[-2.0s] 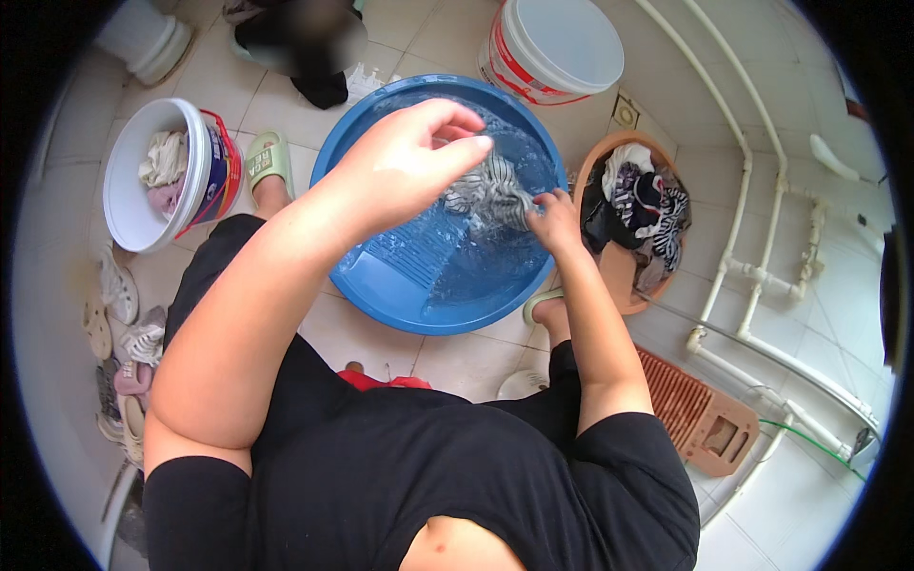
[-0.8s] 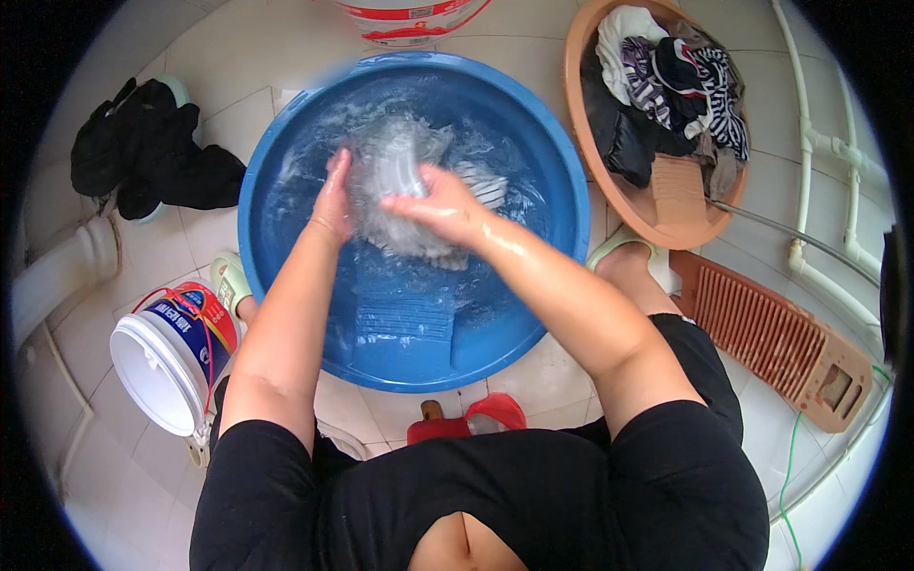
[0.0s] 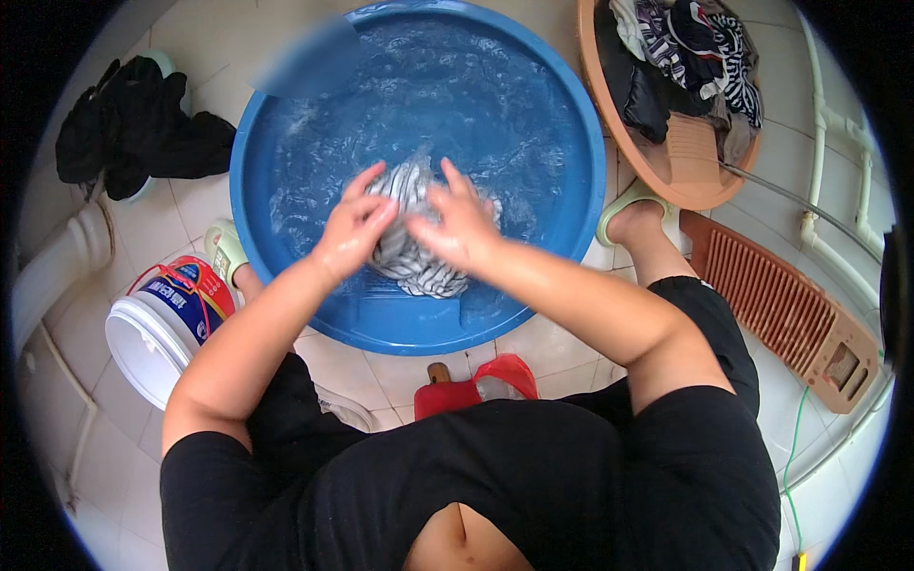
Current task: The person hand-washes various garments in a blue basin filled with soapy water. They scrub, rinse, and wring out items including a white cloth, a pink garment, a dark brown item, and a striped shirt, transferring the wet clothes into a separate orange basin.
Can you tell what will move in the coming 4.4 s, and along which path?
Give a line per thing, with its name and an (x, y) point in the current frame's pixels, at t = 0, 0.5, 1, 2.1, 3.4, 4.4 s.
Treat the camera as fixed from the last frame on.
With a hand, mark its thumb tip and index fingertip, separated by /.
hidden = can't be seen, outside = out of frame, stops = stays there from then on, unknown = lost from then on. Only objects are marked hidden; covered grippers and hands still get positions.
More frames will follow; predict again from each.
white shirt with thin black stripes: (417, 231) (419, 235) (411, 147) (404, 221) (406, 227) (416, 177)
left hand: (396, 212)/(397, 209) (408, 239)/(398, 232) (329, 131)/(301, 133) (374, 191)/(373, 172) (415, 249)/(404, 216) (292, 174)/(322, 169)
right hand: (409, 227)/(425, 199) (419, 268)/(425, 242) (473, 102)/(497, 70) (431, 201)/(444, 202) (417, 265)/(426, 221) (515, 129)/(500, 135)

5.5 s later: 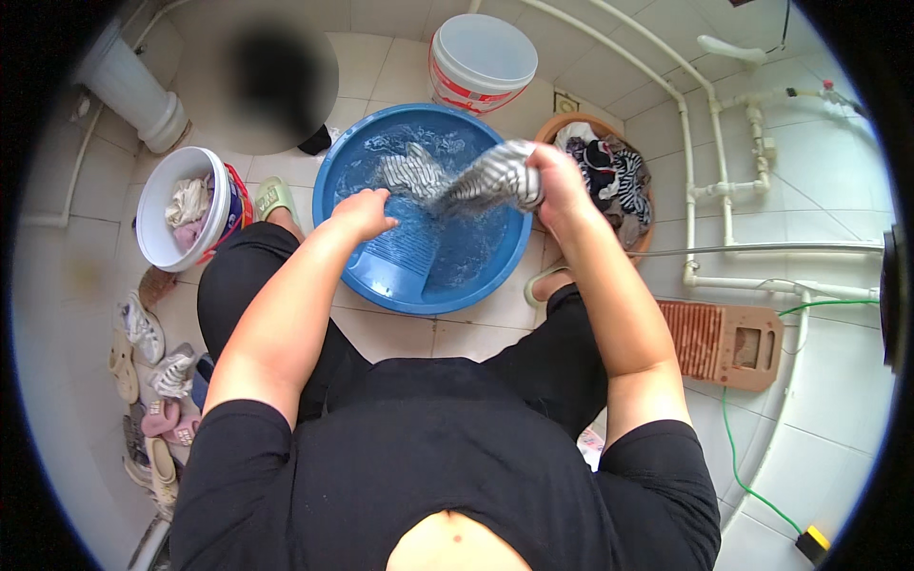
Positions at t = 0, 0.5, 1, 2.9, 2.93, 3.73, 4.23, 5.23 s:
white shirt with thin black stripes: (464, 178) (556, 159) (531, 173) (505, 233) (503, 236) (488, 282) (558, 234) (648, 219)
left hand: (393, 223)/(385, 195) (462, 181)/(458, 168) (468, 130)/(483, 125) (449, 166)/(461, 182) (453, 170)/(462, 183) (448, 252)/(439, 252) (435, 160)/(464, 185) (457, 171)/(463, 181)
right hand: (527, 157)/(509, 144) (709, 131)/(661, 60) (499, 192)/(473, 212) (463, 188)/(456, 188) (459, 196)/(453, 192) (424, 296)/(433, 279) (552, 160)/(499, 171) (659, 216)/(655, 199)

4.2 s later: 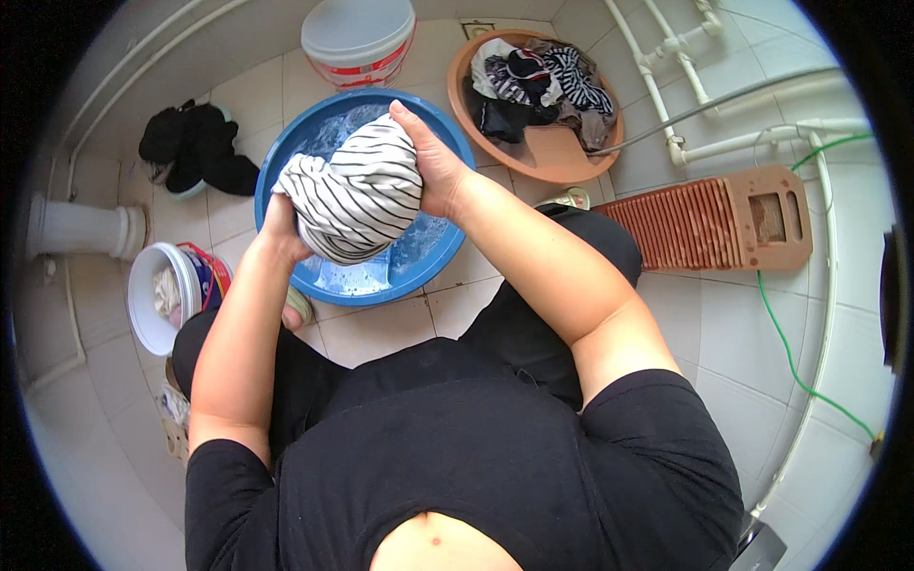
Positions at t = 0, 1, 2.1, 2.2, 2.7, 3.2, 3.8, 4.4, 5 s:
white shirt with thin black stripes: (357, 193) (563, 110) (547, 142) (552, 147) (548, 122) stops
purple and white striped garment: (504, 79) (504, 79) (504, 79) (504, 79) (506, 100) (530, 53) (504, 101) (486, 101) (487, 105)
left hand: (306, 161)/(347, 168) (327, 161)/(346, 164) (338, 126)/(362, 129) (347, 129)/(370, 134) (336, 122)/(356, 129) (358, 130)/(375, 138) (356, 137)/(372, 145) stops
right hand: (398, 100)/(356, 140) (603, 98)/(590, 82) (540, 96)/(536, 102) (521, 106)/(518, 109) (499, 134)/(502, 127) (552, 52)/(560, 54) (509, 129)/(506, 101) (491, 117)/(499, 106) (499, 119)/(503, 116)

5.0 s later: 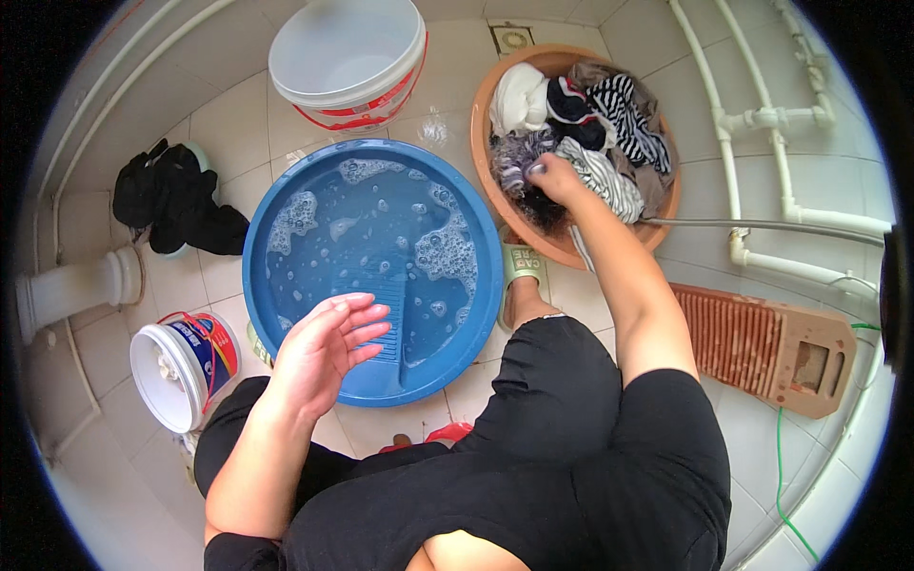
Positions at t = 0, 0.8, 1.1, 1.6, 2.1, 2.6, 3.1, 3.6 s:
purple and white striped garment: (520, 157) (330, 349) (232, 376) (254, 387) (255, 397) (272, 416) (284, 424) (108, 376)
left hand: (342, 299)/(368, 297) (340, 305)/(317, 247) (239, 348)/(229, 303) (172, 400)/(210, 307) (201, 379)/(199, 329) (259, 307)/(288, 296) (275, 319)/(303, 319) (82, 384)/(84, 376)
right hand: (533, 174)/(537, 168) (816, 475)/(616, 567) (411, 225)/(398, 244) (316, 250)/(268, 262) (283, 260)/(243, 278) (250, 415)/(263, 398) (276, 418)/(284, 397) (243, 364)/(256, 301)

